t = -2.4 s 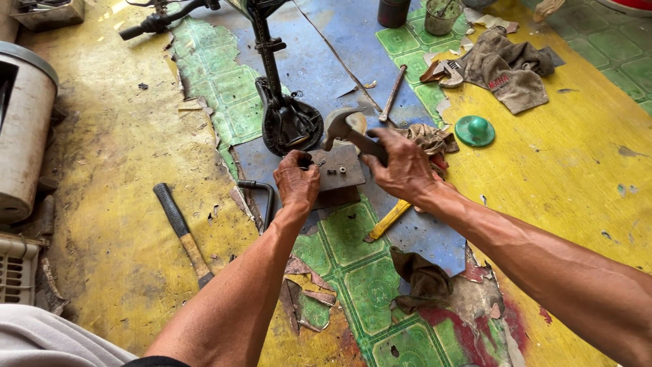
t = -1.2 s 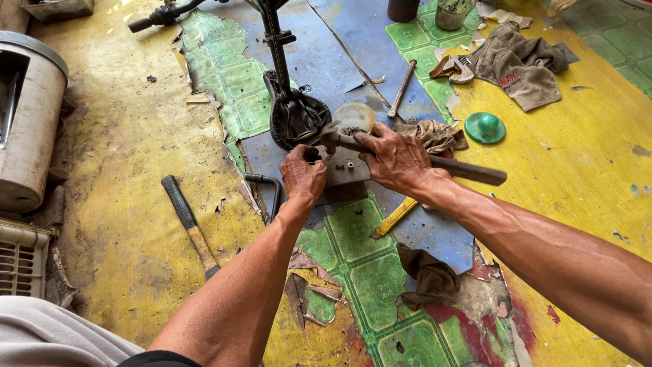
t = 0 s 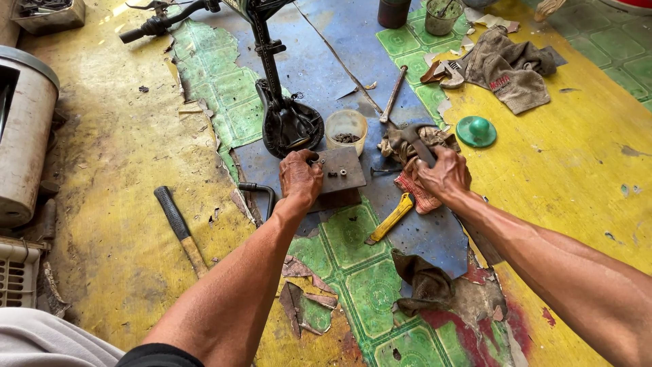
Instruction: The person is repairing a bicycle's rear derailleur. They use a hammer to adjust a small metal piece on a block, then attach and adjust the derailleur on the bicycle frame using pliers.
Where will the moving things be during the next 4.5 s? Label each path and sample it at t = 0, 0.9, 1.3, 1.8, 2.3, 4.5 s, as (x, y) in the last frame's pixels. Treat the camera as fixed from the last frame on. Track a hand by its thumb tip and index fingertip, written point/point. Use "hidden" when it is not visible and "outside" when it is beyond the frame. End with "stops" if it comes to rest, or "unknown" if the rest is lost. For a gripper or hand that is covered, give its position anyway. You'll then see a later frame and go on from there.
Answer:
small dark metal piece: (313, 161) (306, 149) (302, 143) (298, 93) hidden hidden
left hand: (312, 164)/(315, 155) (314, 166)/(308, 156) (305, 150)/(308, 143) (300, 97)/(304, 103) (304, 62)/(310, 69) unknown
right hand: (425, 163)/(432, 152) (337, 171)/(334, 164) (330, 136)/(328, 138) (314, 84)/(309, 76) (306, 6)/(300, 0) unknown

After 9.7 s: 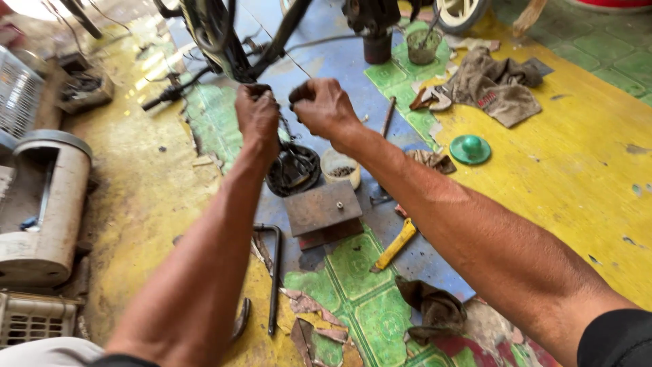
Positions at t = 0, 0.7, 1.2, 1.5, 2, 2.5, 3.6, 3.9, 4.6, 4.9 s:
left hand: (271, 92)/(267, 88) (233, 71)/(229, 73) (213, 55)/(219, 60) outside outside outside outside outside outside outside
right hand: (297, 104)/(292, 99) (265, 94)/(270, 85) (247, 17)/(243, 18) outside outside outside outside outside outside outside

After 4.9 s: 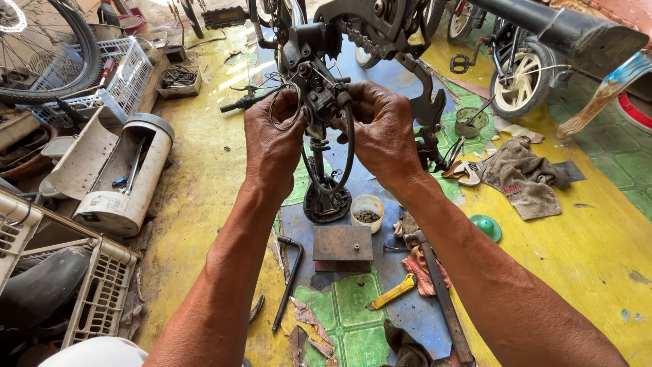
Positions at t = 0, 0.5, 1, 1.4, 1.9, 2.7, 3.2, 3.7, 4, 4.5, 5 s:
right hand: (331, 115)/(331, 99) (328, 120)/(327, 108) (331, 117)/(327, 111) (335, 113)/(330, 110) (339, 107)/(335, 94) (334, 90)/(338, 71) (343, 89)/(338, 72) (338, 87)/(339, 73) (341, 89)/(340, 73) (339, 91)/(336, 73) (340, 90)/(341, 67)

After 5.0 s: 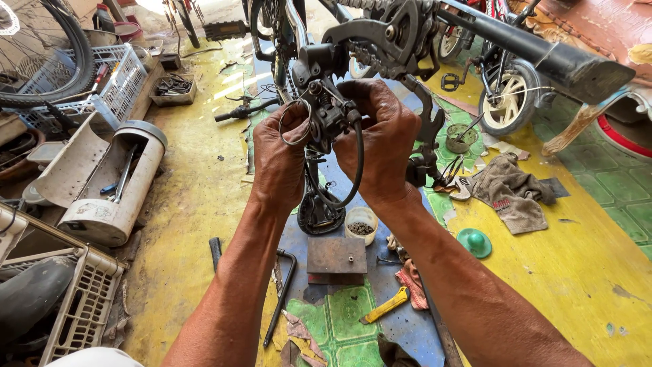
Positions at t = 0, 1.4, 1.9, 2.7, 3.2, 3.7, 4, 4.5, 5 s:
left hand: (317, 114)/(323, 108) (323, 114)/(328, 117) (318, 112)/(326, 110) (321, 109)/(327, 110) (318, 111)/(323, 114) (318, 112)/(328, 117) (323, 112)/(325, 125) (317, 106)/(328, 121) (319, 106)/(328, 111)
right hand: (342, 107)/(343, 85) (346, 118)/(343, 102) (350, 121)/(347, 101) (354, 120)/(346, 103) (345, 120)/(343, 101) (351, 118)/(347, 99) (351, 117)/(349, 99) (357, 120)/(351, 100) (352, 114)/(348, 98)

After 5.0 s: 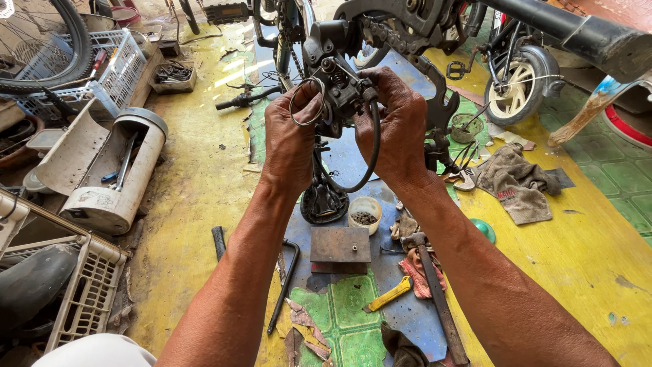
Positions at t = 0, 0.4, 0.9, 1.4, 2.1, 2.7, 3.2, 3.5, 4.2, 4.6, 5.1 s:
rear derailleur: (339, 87) (338, 85) (343, 85) (345, 91) (344, 93) (353, 87) stops
left hand: (324, 89)/(334, 94) (326, 87)/(334, 96) (326, 92)/(337, 95) (313, 78)/(312, 63) (333, 70)/(336, 66) (334, 71)/(337, 58) (335, 77)/(335, 72) (340, 73)/(336, 72) (335, 71)/(335, 70) (338, 76)/(341, 72) (338, 77)/(343, 71)
right hand: (359, 98)/(355, 81) (350, 101)/(352, 83) (346, 90)/(358, 81) (346, 91)/(359, 82) (335, 95)/(360, 79) (340, 92)/(373, 76) (350, 91)/(361, 77) (356, 96)/(366, 78) (344, 105)/(389, 67) (342, 100)/(375, 77) (341, 103)/(390, 71)

